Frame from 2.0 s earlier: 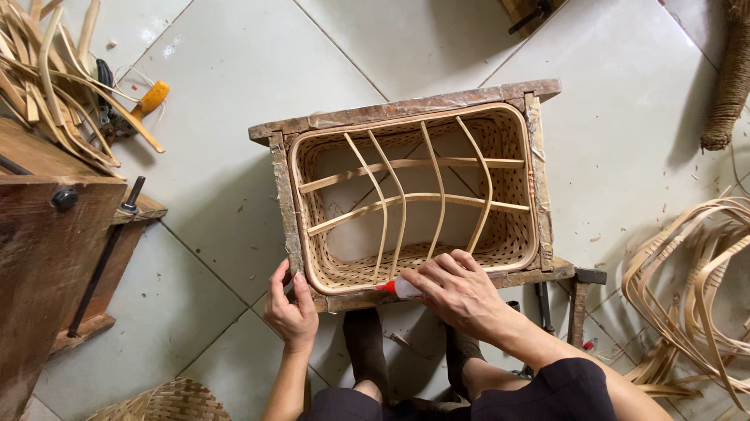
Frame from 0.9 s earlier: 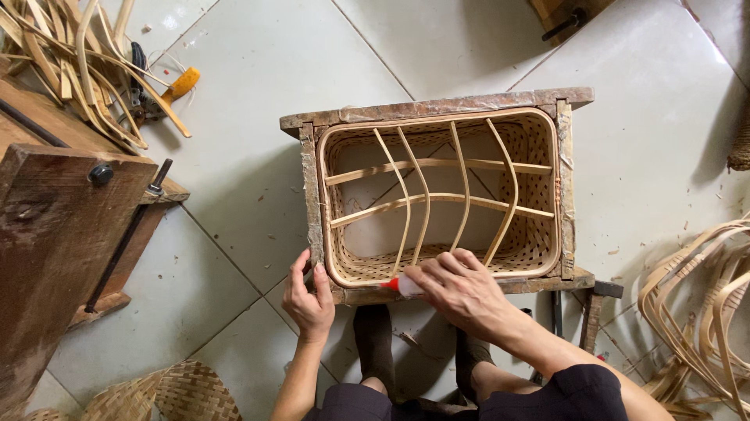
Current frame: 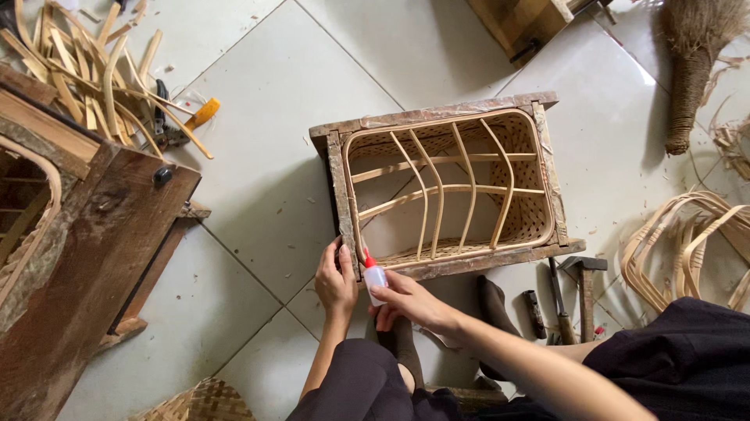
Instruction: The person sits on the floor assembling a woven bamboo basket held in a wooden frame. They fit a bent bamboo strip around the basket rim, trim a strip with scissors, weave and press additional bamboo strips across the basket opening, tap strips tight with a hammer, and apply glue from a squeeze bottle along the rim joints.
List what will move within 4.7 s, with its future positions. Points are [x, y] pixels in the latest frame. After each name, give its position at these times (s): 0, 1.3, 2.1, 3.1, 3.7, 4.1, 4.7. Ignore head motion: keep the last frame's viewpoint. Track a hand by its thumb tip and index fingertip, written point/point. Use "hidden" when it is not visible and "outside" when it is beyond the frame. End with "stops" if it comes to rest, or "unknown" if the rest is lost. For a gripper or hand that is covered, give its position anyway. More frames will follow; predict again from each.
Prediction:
white glue bottle with red nozzle: [375, 281] [377, 289] [362, 251] [367, 264] [371, 273] [356, 217] [423, 185]
right hand: [376, 286]/[368, 284] [380, 292]/[371, 296] [365, 250]/[353, 261] [371, 260]/[357, 274] [375, 270]/[361, 284] [360, 214]/[347, 230] [427, 205]/[416, 183]

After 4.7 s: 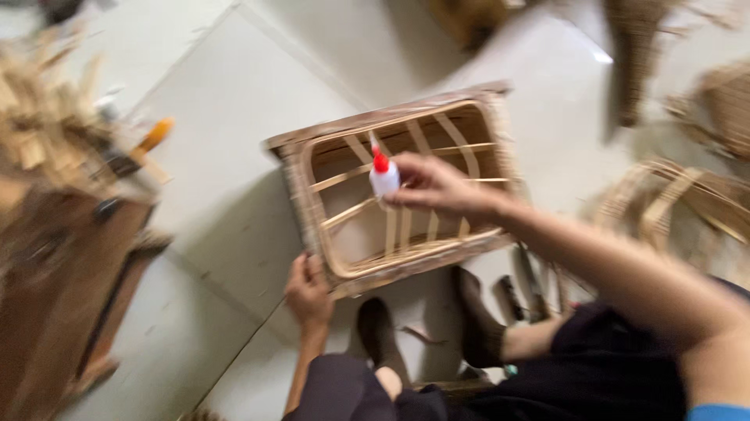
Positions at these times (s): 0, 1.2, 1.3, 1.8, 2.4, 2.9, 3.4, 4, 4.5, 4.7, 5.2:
white glue bottle with red nozzle: [384, 180] [548, 174] [548, 174] [548, 174] [548, 174] [548, 174] [548, 174] [551, 185] [406, 189] [337, 228] [323, 219]
square-headed hammer with wooden handle: hidden [558, 267] [561, 262] [486, 171] [356, 179] [438, 160] [558, 273] [553, 256] [547, 233] stops
left hand: [314, 260]/[312, 257] [288, 273]/[282, 271] [294, 266]/[288, 262] [308, 254]/[304, 247] [309, 255]/[305, 248] [309, 256]/[303, 250] [282, 278]/[274, 276] [280, 285]/[274, 285] [309, 263]/[303, 257] [313, 262]/[308, 255] [314, 262]/[310, 256]
right hand: [391, 200]/[378, 178] [544, 263]/[561, 244] [547, 256]/[568, 241] [485, 193]/[476, 168] [353, 188]/[336, 166] [444, 181]/[431, 157] [548, 270]/[563, 255] [534, 172]/[559, 161] [399, 214]/[395, 205] [331, 238]/[331, 242] [319, 218]/[320, 232]

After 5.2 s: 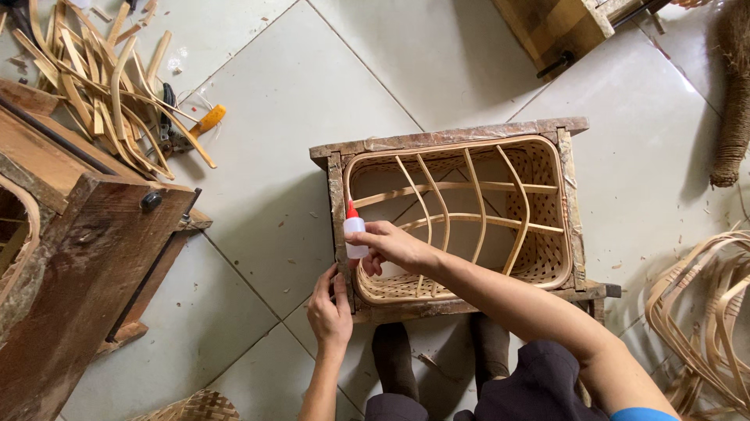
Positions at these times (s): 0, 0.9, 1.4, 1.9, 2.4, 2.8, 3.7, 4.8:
white glue bottle with red nozzle: [355, 234] [357, 243] [358, 248] [362, 260] [364, 267] [417, 163] [414, 157] [450, 152]
right hand: [350, 234]/[350, 245] [352, 243]/[350, 254] [353, 246]/[351, 258] [359, 258]/[355, 269] [360, 267]/[356, 275] [421, 182]/[413, 155] [418, 169]/[404, 147] [452, 169]/[440, 140]

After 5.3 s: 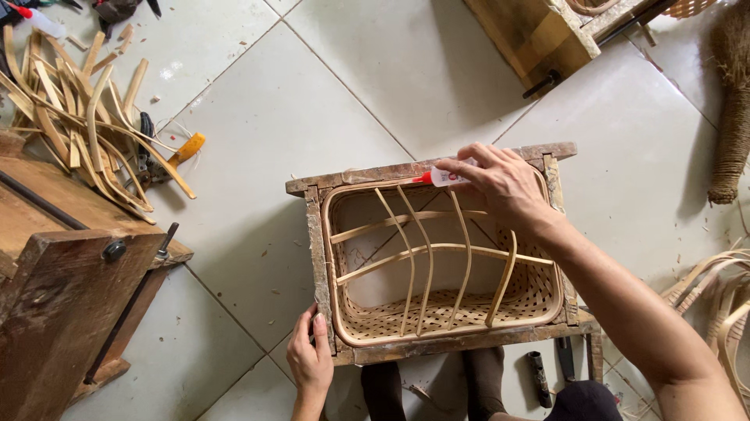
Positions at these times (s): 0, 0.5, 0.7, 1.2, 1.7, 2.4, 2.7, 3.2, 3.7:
white glue bottle with red nozzle: [446, 175] [455, 174] [467, 171] [478, 172] [489, 171] [512, 168] [513, 168] [531, 164] [553, 157]
right hand: [449, 189]/[436, 162] [459, 189]/[446, 163] [471, 184]/[458, 160] [481, 188]/[469, 162] [491, 189]/[480, 159] [515, 183]/[502, 159] [516, 183]/[502, 159] [533, 178]/[519, 156] [557, 170]/[543, 147]

